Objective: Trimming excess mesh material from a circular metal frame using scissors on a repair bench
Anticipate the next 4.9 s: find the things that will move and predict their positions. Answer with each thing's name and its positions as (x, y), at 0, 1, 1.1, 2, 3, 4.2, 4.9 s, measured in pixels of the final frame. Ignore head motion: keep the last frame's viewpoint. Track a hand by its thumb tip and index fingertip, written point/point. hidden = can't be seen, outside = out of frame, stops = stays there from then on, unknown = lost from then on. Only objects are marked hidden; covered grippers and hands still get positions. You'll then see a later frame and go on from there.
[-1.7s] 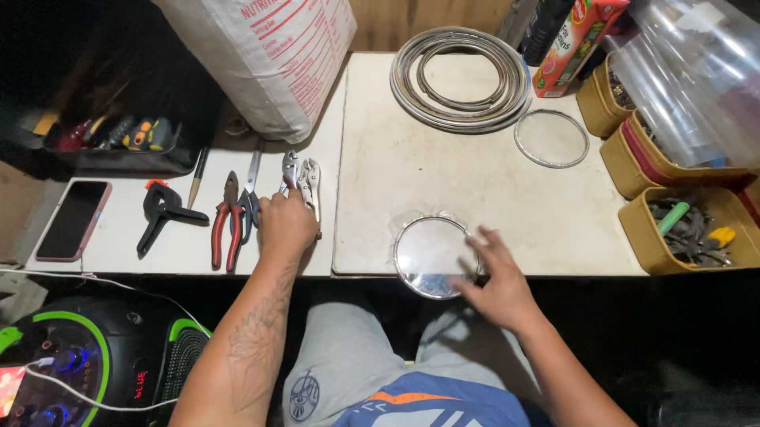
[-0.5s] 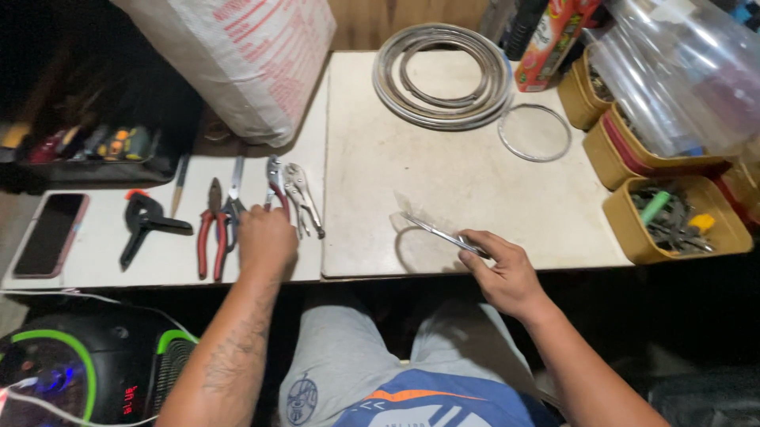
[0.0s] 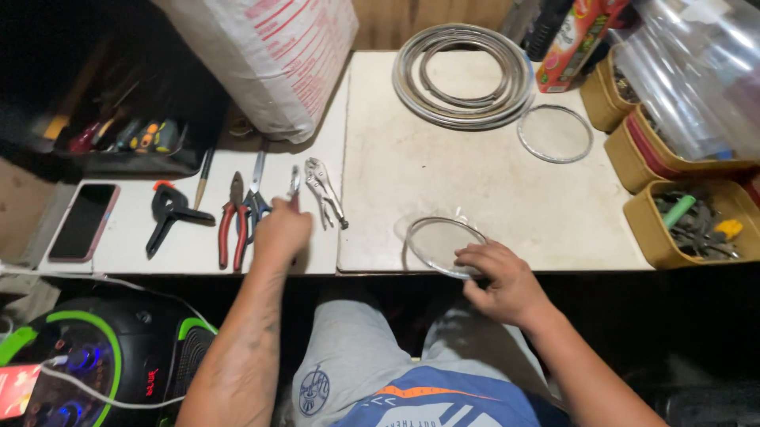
metal ring frame with untrimmed clear film: (446, 247) (449, 238) (449, 238) (450, 235) (448, 235) (479, 294) (436, 235)
slip-joint pliers with maroon handles: (293, 202) (397, 312) (398, 309) (405, 298) (403, 295) (370, 287) (395, 236)
left hand: (305, 216)/(285, 211) (389, 354)/(402, 337) (389, 349)/(402, 328) (390, 328)/(402, 322) (393, 320)/(385, 327) (337, 333)/(355, 291) (395, 277)/(379, 252)
right hand: (465, 279)/(455, 261) (466, 273)/(456, 260) (467, 273)/(456, 261) (474, 269)/(461, 255) (466, 269)/(454, 264) (471, 257)/(462, 257) (461, 242)/(461, 236)

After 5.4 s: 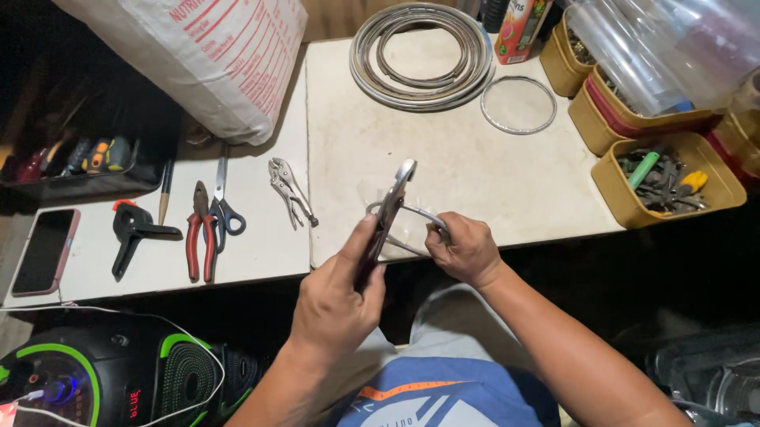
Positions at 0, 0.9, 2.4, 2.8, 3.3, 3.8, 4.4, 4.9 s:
slip-joint pliers with maroon handles: (382, 228) (383, 221) (373, 236) (377, 246) (380, 285) (369, 281) stops
left hand: (377, 267)/(367, 222) (374, 264)/(365, 224) (366, 277)/(362, 229) (372, 286)/(355, 241) (379, 334)/(398, 298) (365, 316)/(381, 301) (363, 315)/(373, 313) (360, 312)/(366, 313)
right hand: (434, 229)/(434, 226) (427, 233)/(429, 232) (427, 233)/(426, 231) (426, 231)/(425, 230) (423, 232)/(427, 232) stops

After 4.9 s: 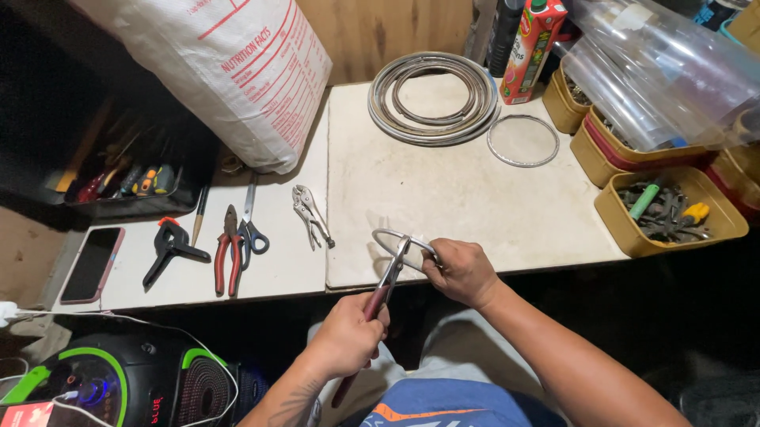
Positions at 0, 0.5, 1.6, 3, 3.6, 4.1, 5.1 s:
metal ring frame with untrimmed clear film: (407, 249) (410, 245) (422, 255) (422, 254) (431, 265) (430, 191) (430, 191)
slip-joint pliers with maroon handles: (380, 297) (368, 302) (382, 330) (334, 318) (356, 353) (402, 311) (337, 275)
left hand: (373, 328)/(378, 329) (375, 344)/(382, 330) (376, 361)/(392, 351) (339, 348)/(350, 331) (364, 396)/(372, 371) (407, 363)/(398, 322) (321, 291)/(321, 286)
right hand: (428, 259)/(435, 259) (431, 251)/(438, 254) (433, 280)/(424, 272) (437, 281)/(427, 268) (453, 249)/(454, 265) (396, 289)/(402, 268) (438, 239)/(437, 239)

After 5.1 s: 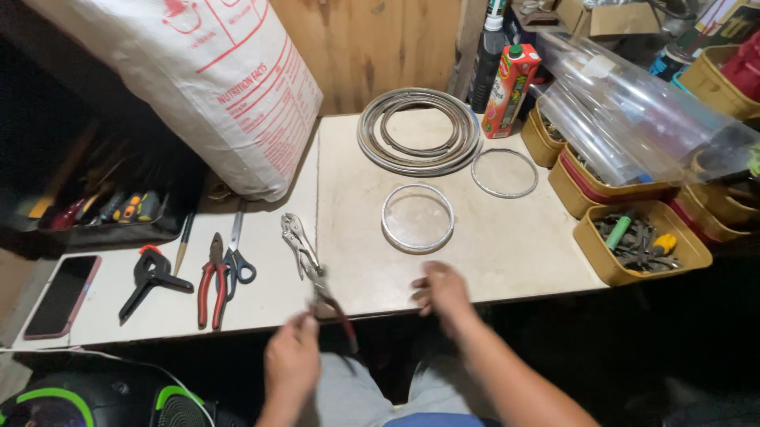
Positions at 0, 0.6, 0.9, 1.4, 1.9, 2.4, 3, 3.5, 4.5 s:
metal ring frame with untrimmed clear film: (418, 217) (412, 207) (397, 250) (402, 281) (399, 287) (403, 287) (401, 277) (403, 278) (417, 274)
slip-joint pliers with maroon handles: (325, 304) (268, 260) (275, 263) (284, 274) stops
left hand: (309, 320)/(308, 315) (295, 285)/(277, 266) (306, 292)/(302, 276) (396, 307)/(402, 301) (368, 326)/(385, 308) (393, 330)/(399, 312) (400, 321)/(412, 307) (396, 325)/(410, 312) (157, 244)/(140, 233)
right hand: (426, 266)/(424, 266) (433, 220)/(440, 228) (412, 273)/(407, 237) (421, 308)/(419, 308) (438, 312)/(435, 275) (416, 326)/(417, 322) (424, 314)/(413, 299) (436, 311)/(421, 295) (426, 318)/(427, 289)

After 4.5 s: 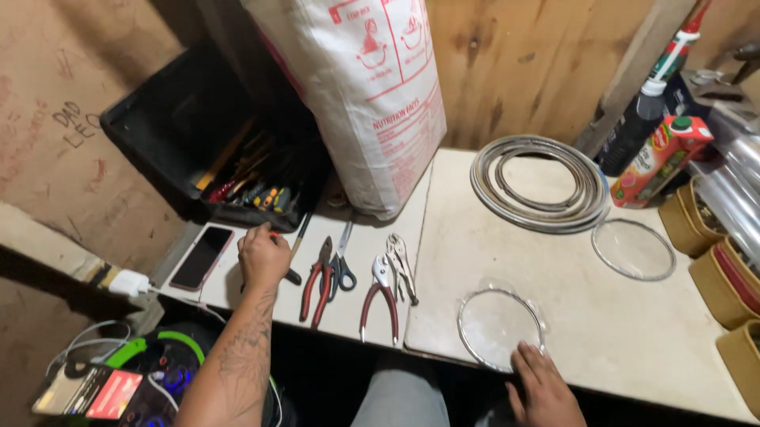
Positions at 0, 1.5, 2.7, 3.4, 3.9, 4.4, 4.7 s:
scissors with dark blue handles: (341, 259) (341, 259) (341, 259) (340, 270) (307, 312) (399, 363) (407, 356)
left hand: (278, 237)/(268, 223) (340, 282)/(337, 280) (313, 269)/(306, 273) (340, 297)/(327, 291) (324, 339)/(312, 330) (417, 398)/(408, 389) (423, 395)/(412, 388)
right hand: (507, 382)/(516, 352) (514, 383)/(511, 360) outside/(608, 422) (524, 426)/(521, 413) (491, 370)/(498, 345) (546, 410)/(548, 391) (483, 376)/(490, 351)

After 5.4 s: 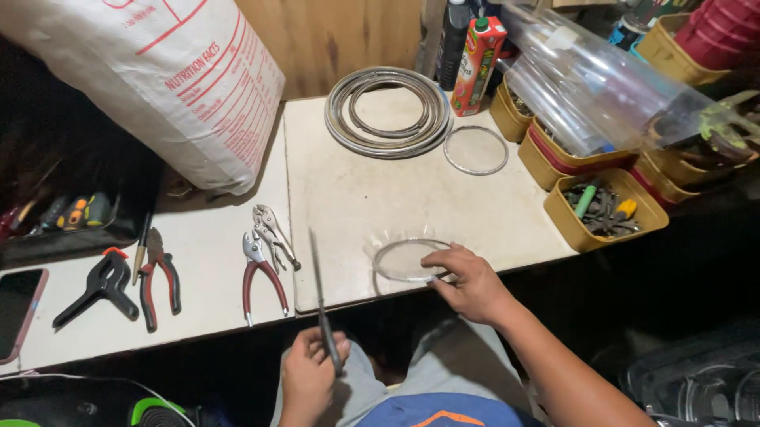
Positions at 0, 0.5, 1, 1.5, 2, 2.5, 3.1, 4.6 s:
metal ring frame with untrimmed clear film: (414, 260) (410, 283) (407, 281) (399, 283) (402, 286) (400, 284) (400, 284) (396, 275)
scissors with dark blue handles: (323, 314) (384, 261) (352, 285) (344, 300) (348, 301) (344, 308) (336, 314) (344, 307)
left hand: (346, 345)/(330, 336) (382, 306)/(364, 280) (349, 337)/(331, 309) (293, 330)/(300, 315) (303, 326)/(301, 316) (298, 336)/(293, 328) (293, 350)/(299, 339) (309, 344)/(310, 326)
right hand: (432, 281)/(424, 265) (439, 299)/(426, 281) (431, 309)/(428, 292) (428, 308)/(422, 293) (428, 307)/(422, 297) (426, 308)/(415, 295) (420, 311)/(410, 278) (425, 292)/(414, 252)

